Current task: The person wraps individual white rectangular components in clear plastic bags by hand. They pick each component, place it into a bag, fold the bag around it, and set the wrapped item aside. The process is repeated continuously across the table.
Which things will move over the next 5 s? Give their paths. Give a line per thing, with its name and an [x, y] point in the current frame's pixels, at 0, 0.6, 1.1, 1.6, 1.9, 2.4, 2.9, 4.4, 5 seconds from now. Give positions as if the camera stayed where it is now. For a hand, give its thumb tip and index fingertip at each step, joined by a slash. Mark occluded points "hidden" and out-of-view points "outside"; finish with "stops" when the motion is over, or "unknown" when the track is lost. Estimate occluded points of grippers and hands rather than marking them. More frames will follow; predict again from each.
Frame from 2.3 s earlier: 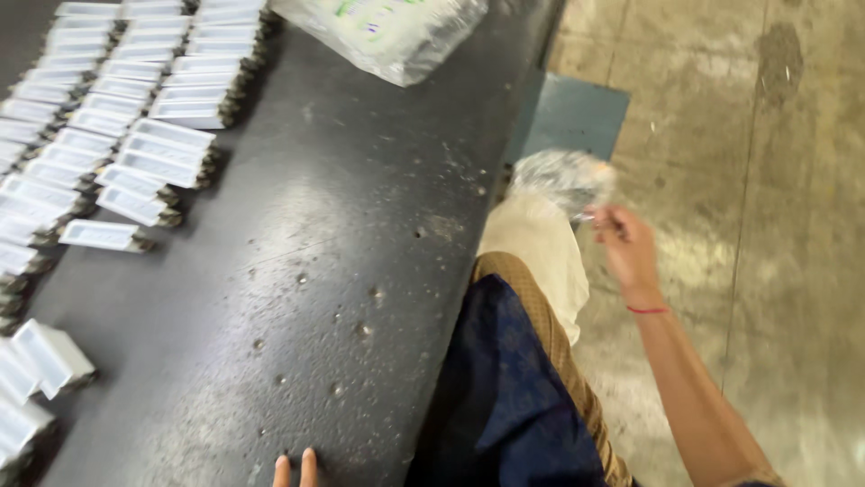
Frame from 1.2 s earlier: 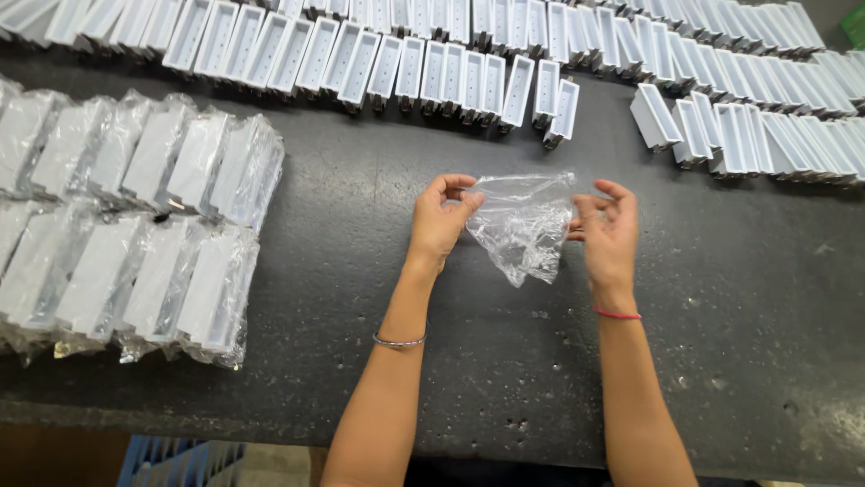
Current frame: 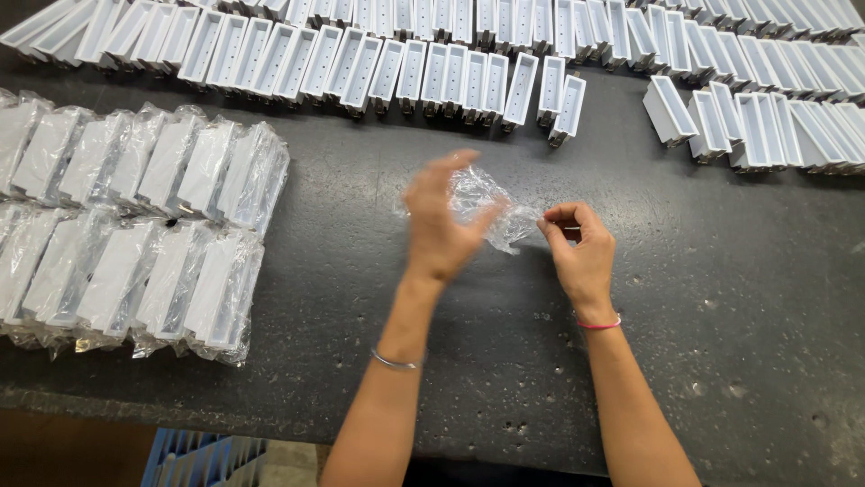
clear plastic bag: [484, 210] [470, 211] [437, 198] [453, 195] [459, 202] [485, 221] [498, 231] [503, 303] [511, 289]
white rectangular component: [568, 108] [568, 108] [568, 108] [586, 142] [598, 209] [548, 235] [505, 227] [495, 317] [504, 304]
left hand: [494, 201]/[468, 160] [512, 217]/[516, 188] [449, 199]/[460, 204] [481, 217]/[496, 182] [480, 225]/[494, 182] [516, 259]/[542, 213] [542, 283]/[572, 227] [525, 287]/[504, 246] [521, 273]/[506, 263]
right hand: [542, 220]/[549, 216] [505, 258]/[510, 217] [552, 178]/[559, 159] [585, 167]/[605, 173] [628, 219]/[618, 217] [583, 237]/[565, 238] [551, 262]/[539, 257] [549, 317]/[530, 302] [552, 273]/[555, 267]

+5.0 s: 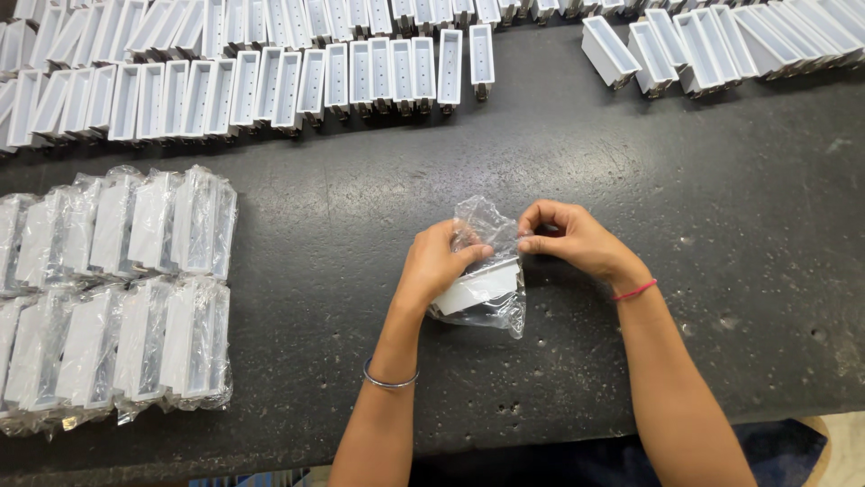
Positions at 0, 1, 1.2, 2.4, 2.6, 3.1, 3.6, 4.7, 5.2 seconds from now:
clear plastic bag: [484, 271] [476, 235] [480, 233] [484, 228] [477, 232] [487, 244] [491, 251] [506, 233] [489, 233]
white rectangular component: [478, 288] [486, 251] [505, 251] [499, 248] [493, 253] [489, 257] [491, 261] [505, 236] [488, 239]
left hand: [490, 253]/[474, 246] [447, 198]/[437, 187] [406, 181]/[405, 185] [485, 228]/[480, 219] [459, 211]/[452, 208] [478, 218]/[465, 203] [492, 229]/[477, 205] [501, 235]/[477, 208] [492, 225]/[467, 204]
right hand: [521, 246]/[523, 239] [502, 237]/[493, 212] [519, 231]/[508, 210] [515, 221]/[507, 210] [506, 232]/[496, 219] [503, 237]/[493, 215] [503, 241]/[490, 222] [520, 205]/[523, 201] [516, 217]/[502, 198]

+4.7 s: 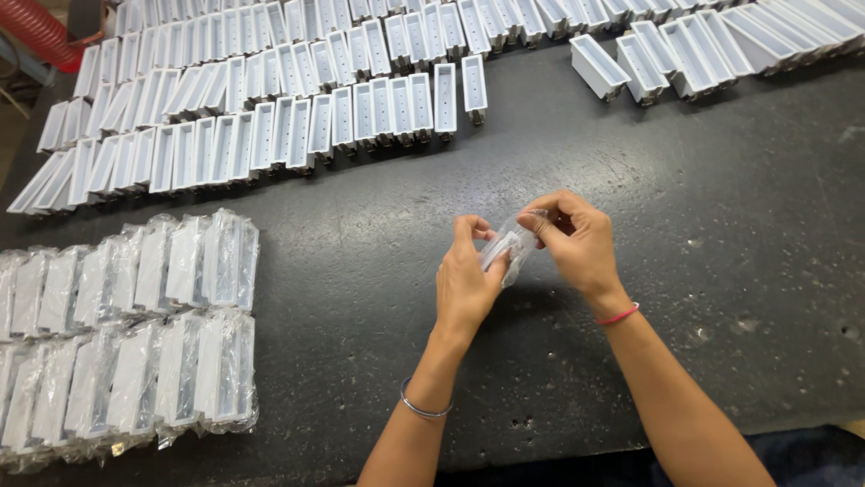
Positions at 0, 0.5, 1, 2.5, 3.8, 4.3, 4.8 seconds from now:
left hand: [504, 251]/[479, 227] [494, 242]/[469, 224] [503, 250]/[477, 227] [483, 252]/[498, 219] [487, 251]/[494, 224] [496, 257]/[491, 228] [506, 239]/[476, 218]
right hand: [519, 221]/[522, 217] [517, 233]/[503, 215] [522, 233]/[502, 227] [523, 224]/[500, 226] [520, 258]/[498, 230] [517, 234]/[500, 232] [516, 230]/[498, 231]

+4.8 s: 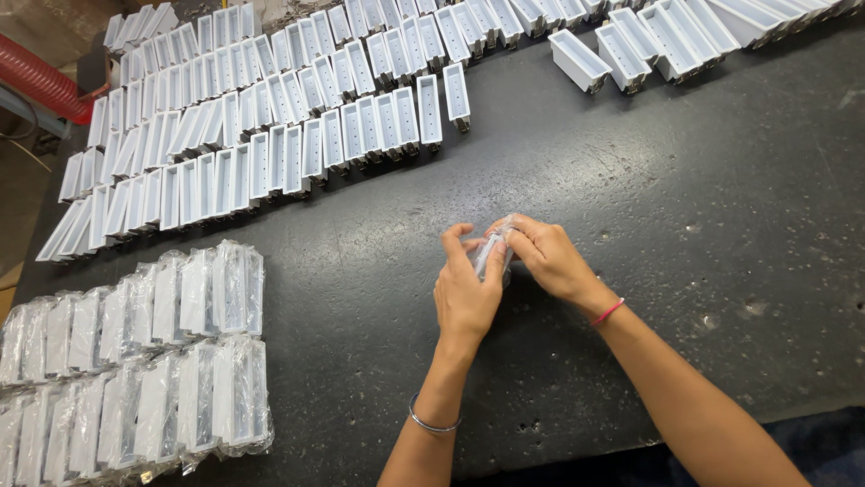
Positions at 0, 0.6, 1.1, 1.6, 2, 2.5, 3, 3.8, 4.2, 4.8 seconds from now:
clear plastic bag: [493, 252] [498, 250] [499, 253] [503, 251] [507, 250] [505, 255] [507, 255] [503, 254] [493, 248] [409, 278]
white rectangular component: [492, 254] [496, 252] [497, 255] [500, 254] [505, 254] [504, 258] [505, 257] [502, 255] [493, 249] [409, 278]
left hand: [497, 244]/[467, 225] [499, 244]/[490, 213] [499, 247]/[490, 224] [497, 245]/[493, 224] [498, 246]/[496, 226] [501, 249]/[495, 230] [504, 252]/[501, 228] [502, 249]/[495, 232] [492, 245]/[479, 229] [384, 234]/[383, 230]
right hand: [509, 233]/[492, 235] [506, 228]/[501, 229] [509, 225]/[510, 226] [507, 226]/[509, 227] [531, 206]/[521, 225] [512, 237]/[500, 232] [512, 233]/[511, 224] [511, 238]/[508, 231] [516, 235]/[504, 232] [531, 202]/[520, 187]

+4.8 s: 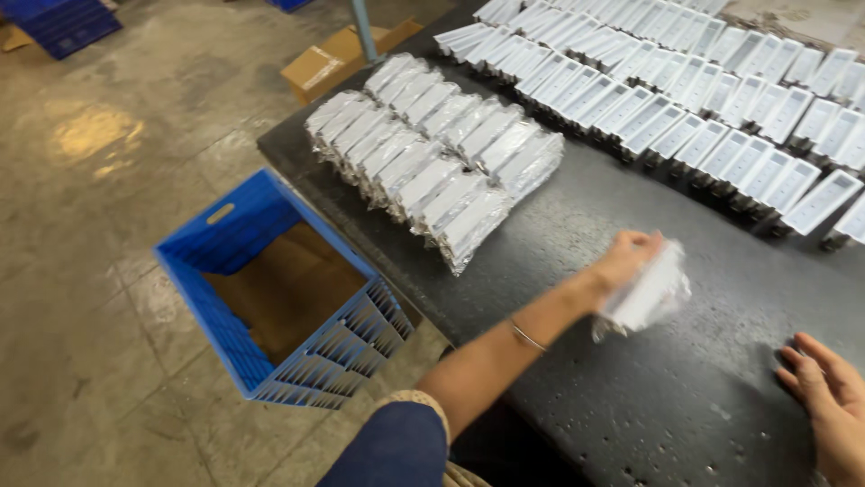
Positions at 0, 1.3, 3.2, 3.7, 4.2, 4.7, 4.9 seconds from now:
clear plastic bag: [645, 291] [348, 128] hidden hidden hidden hidden hidden
white rectangular component: [645, 291] [348, 128] hidden hidden hidden hidden hidden
left hand: [669, 245]/[657, 241] [303, 100]/[281, 97] unknown
right hand: [802, 359]/[800, 338] [798, 360]/[790, 347] outside outside outside outside outside

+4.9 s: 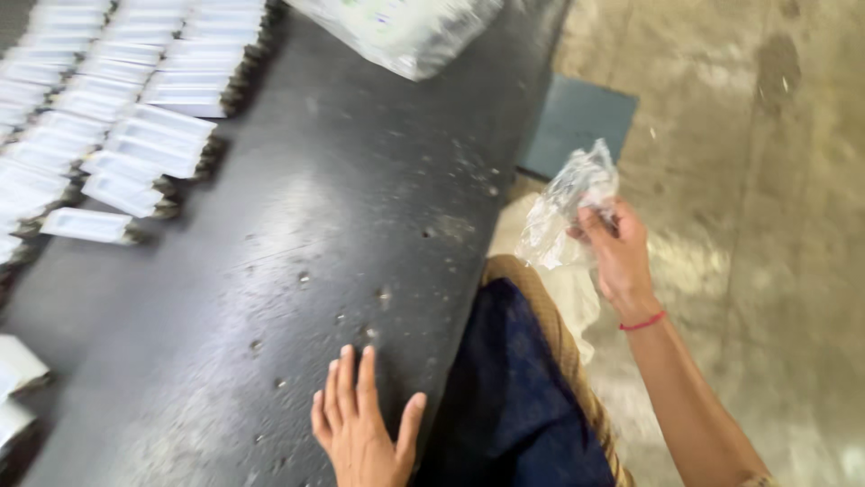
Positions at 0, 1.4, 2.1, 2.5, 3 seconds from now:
clear plastic bag: [570, 203] [172, 426] [196, 352] [157, 392] [168, 389]
left hand: [412, 395]/[360, 351] [104, 438]/[107, 427] [136, 413]/[126, 393] [69, 459]/[83, 452] [42, 479]/[83, 467]
right hand: [582, 217]/[583, 209] [162, 412]/[149, 378] [192, 290]/[217, 291] [196, 331]/[175, 336] [219, 340]/[177, 309]

